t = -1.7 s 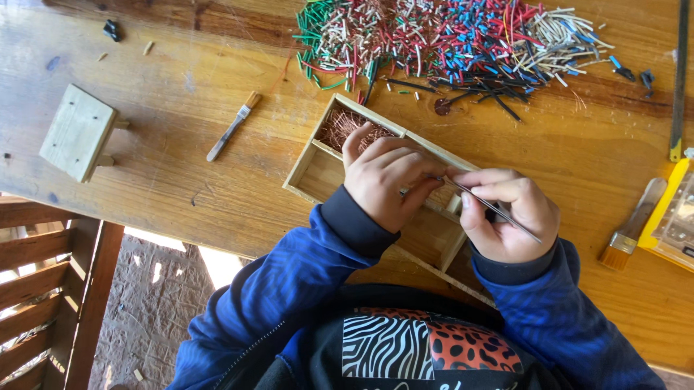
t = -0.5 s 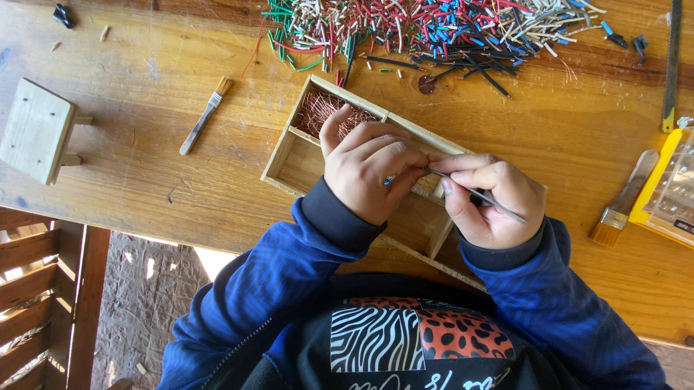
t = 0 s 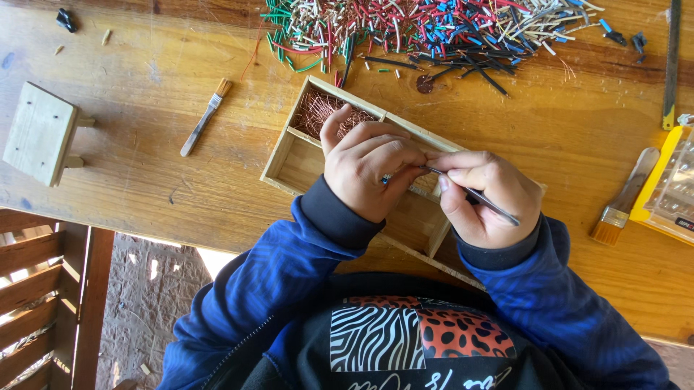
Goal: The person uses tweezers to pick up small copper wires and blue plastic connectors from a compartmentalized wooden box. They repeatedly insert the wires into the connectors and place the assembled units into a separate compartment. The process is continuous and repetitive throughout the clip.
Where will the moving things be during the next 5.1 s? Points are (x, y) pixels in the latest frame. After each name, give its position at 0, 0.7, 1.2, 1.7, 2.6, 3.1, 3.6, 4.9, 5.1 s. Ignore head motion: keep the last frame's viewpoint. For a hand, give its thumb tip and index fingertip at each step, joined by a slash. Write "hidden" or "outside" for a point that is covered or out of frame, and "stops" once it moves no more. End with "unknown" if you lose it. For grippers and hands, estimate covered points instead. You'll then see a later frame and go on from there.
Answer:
metal tweezers: (472, 194) (473, 198) (468, 198) (457, 208) (498, 190) (466, 190) (472, 189) (465, 190) (466, 186)
left hand: (428, 165)/(416, 164) (429, 165)/(416, 163) (430, 168)/(423, 162) (430, 168)/(419, 166) (416, 143)/(405, 145) (419, 149)/(417, 131) (418, 147)/(415, 132) (420, 150)/(415, 138) (420, 151)/(415, 139)
right hand: (438, 175)/(448, 181) (435, 175)/(442, 181) (463, 179)/(451, 166) (445, 180)/(436, 196) (501, 175)/(483, 160) (442, 167)/(448, 157) (441, 172)/(442, 164) (431, 164)/(441, 167) (432, 163)/(444, 171)

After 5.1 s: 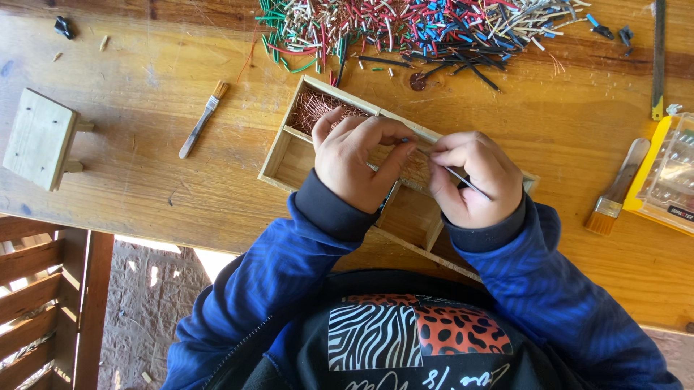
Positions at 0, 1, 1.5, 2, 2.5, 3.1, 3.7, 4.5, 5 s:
metal tweezers: (460, 178) (462, 177) (455, 179) (464, 178) (464, 185) (484, 208) (485, 211) (479, 204) (479, 199)
small blue wire sleeve: (406, 140) (403, 137) (404, 138) (403, 139) (411, 152) (428, 169) (431, 176) (373, 168) (385, 184)
left hand: (414, 145)/(409, 133) (413, 144)/(409, 131) (414, 144)/(411, 133) (410, 145)/(409, 132) (416, 153)/(412, 148) (429, 174)/(431, 164) (425, 172)/(432, 168) (363, 174)/(368, 157) (373, 182)/(365, 174)
right hand: (426, 156)/(438, 163) (430, 154)/(440, 164) (424, 154)/(435, 161) (429, 154)/(443, 164) (440, 172)/(448, 178) (467, 198)/(489, 197) (472, 203)/(497, 203) (455, 190)/(468, 185) (453, 185)/(465, 182)

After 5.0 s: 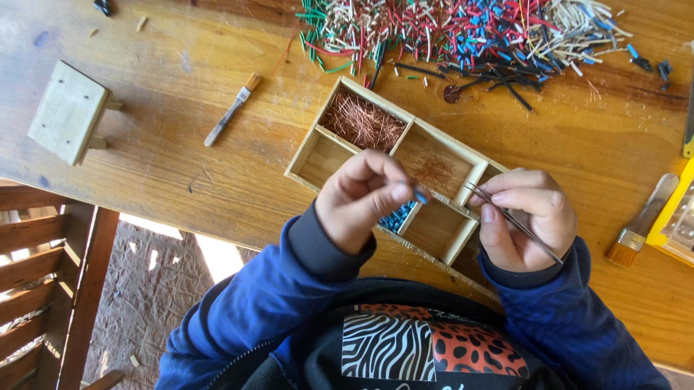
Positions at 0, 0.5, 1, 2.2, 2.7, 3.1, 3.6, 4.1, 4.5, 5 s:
metal tweezers: (515, 222) (515, 226) (516, 227) (571, 202) (568, 221) (564, 243) (548, 228) (539, 222) (521, 196) (505, 189)
small teal wire sleeve: hidden hidden hidden hidden hidden hidden (524, 213) (520, 215) (466, 196) (463, 185)
left hand: (407, 193)/(400, 185) (383, 178)/(376, 177) (405, 192)/(397, 190) (460, 208)/(459, 205) (466, 201)/(476, 197) (467, 207)/(472, 205) (469, 209)/(470, 206) (467, 207)/(473, 205) (458, 196)/(458, 175) (455, 180)/(470, 172)
right hand: (489, 204)/(502, 203) (491, 207)/(502, 205) (492, 207)/(502, 204) (576, 204)/(574, 196) (568, 215)/(562, 214) (560, 236)/(558, 239) (564, 225)/(561, 231) (550, 219)/(550, 222) (544, 193)/(538, 192) (523, 187)/(518, 183)

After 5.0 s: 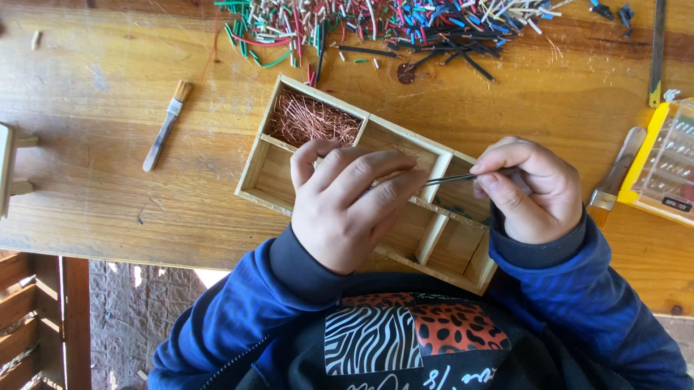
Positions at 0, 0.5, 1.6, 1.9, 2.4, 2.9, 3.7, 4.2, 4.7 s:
metal tweezers: (468, 177) (463, 172) (447, 192) (477, 186) (500, 208) (491, 199) (485, 213) stops
small teal wire sleeve: (423, 183) hidden (394, 183) (400, 188) (418, 189) (410, 175) (422, 179) (422, 178) hidden
left hand: (410, 186)/(426, 173) (395, 178)/(397, 174) (400, 186)/(393, 174) (399, 190)/(412, 177) (419, 191)/(427, 178) (408, 179)/(419, 168) (417, 177)/(429, 166) (415, 177)/(429, 162) (411, 172)/(425, 163)
right hand: (486, 172)/(481, 169) (464, 175)/(480, 168) (419, 213)/(413, 192) (511, 222)/(479, 203) (480, 200)/(470, 188) (461, 181)/(454, 179) (450, 195)/(473, 200) (444, 195)/(462, 201) (448, 191)/(460, 196)

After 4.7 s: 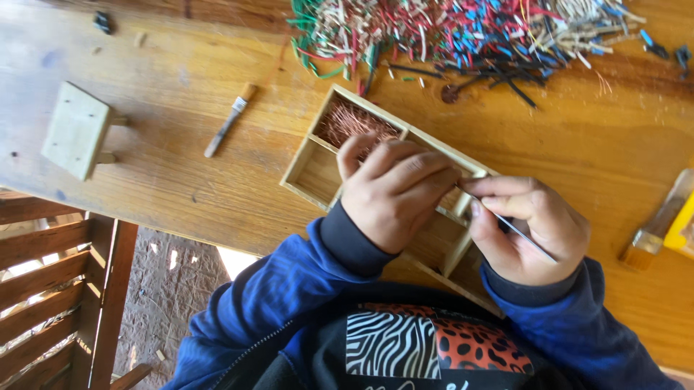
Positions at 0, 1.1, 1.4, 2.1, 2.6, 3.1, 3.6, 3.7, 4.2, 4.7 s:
metal tweezers: (507, 223) (483, 219) (481, 213) (491, 221) (499, 229) (502, 224) (503, 218) (500, 214) (470, 197) (469, 223)
small teal wire sleeve: hidden hidden hidden (428, 176) (441, 185) (446, 185) (441, 179) (439, 176) hidden hidden
left hand: (444, 178)/(458, 172) (442, 181)/(435, 182) (433, 175)/(431, 175) (427, 176)/(428, 172) (438, 181)/(436, 176) (447, 185)/(448, 180) (441, 179)/(442, 174) (437, 176)/(440, 172) (430, 178)/(429, 180) (422, 176)/(425, 175)
right hand: (478, 201)/(489, 206) (445, 194)/(464, 199) (447, 190)/(462, 196) (458, 207)/(471, 206) (464, 212)/(482, 213) (475, 204)/(495, 210) (477, 199)/(497, 205) (475, 194)/(492, 201) (452, 182)/(453, 184) (464, 199)/(453, 198)

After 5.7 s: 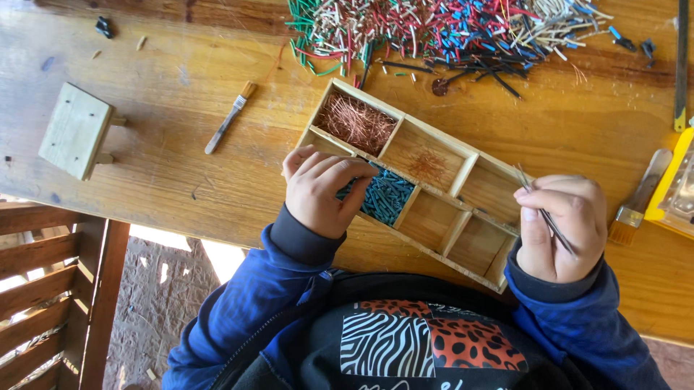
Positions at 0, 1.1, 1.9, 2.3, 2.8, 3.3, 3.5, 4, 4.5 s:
metal tweezers: (545, 213) (534, 210) (496, 210) (527, 175) (495, 173) (519, 162) (521, 162) (514, 164) (510, 181)
small teal wire sleeve: hidden hidden hidden (472, 162) (440, 163) stops
left hand: (368, 173)/(374, 174) (440, 192)/(442, 186) (437, 191)/(439, 183) (430, 168)/(434, 155) (444, 162)/(443, 151) (440, 153)/(437, 151) (438, 153)/(436, 154) (443, 163)/(435, 160) (444, 154)/(443, 156)
right hand: (534, 202)/(525, 197) (527, 206)/(526, 206) (492, 201)/(492, 202) (536, 178)/(531, 172) (510, 175)/(510, 168) (517, 166)/(532, 157) (507, 164)/(527, 156) (489, 168)/(497, 159) (489, 175)/(508, 173)

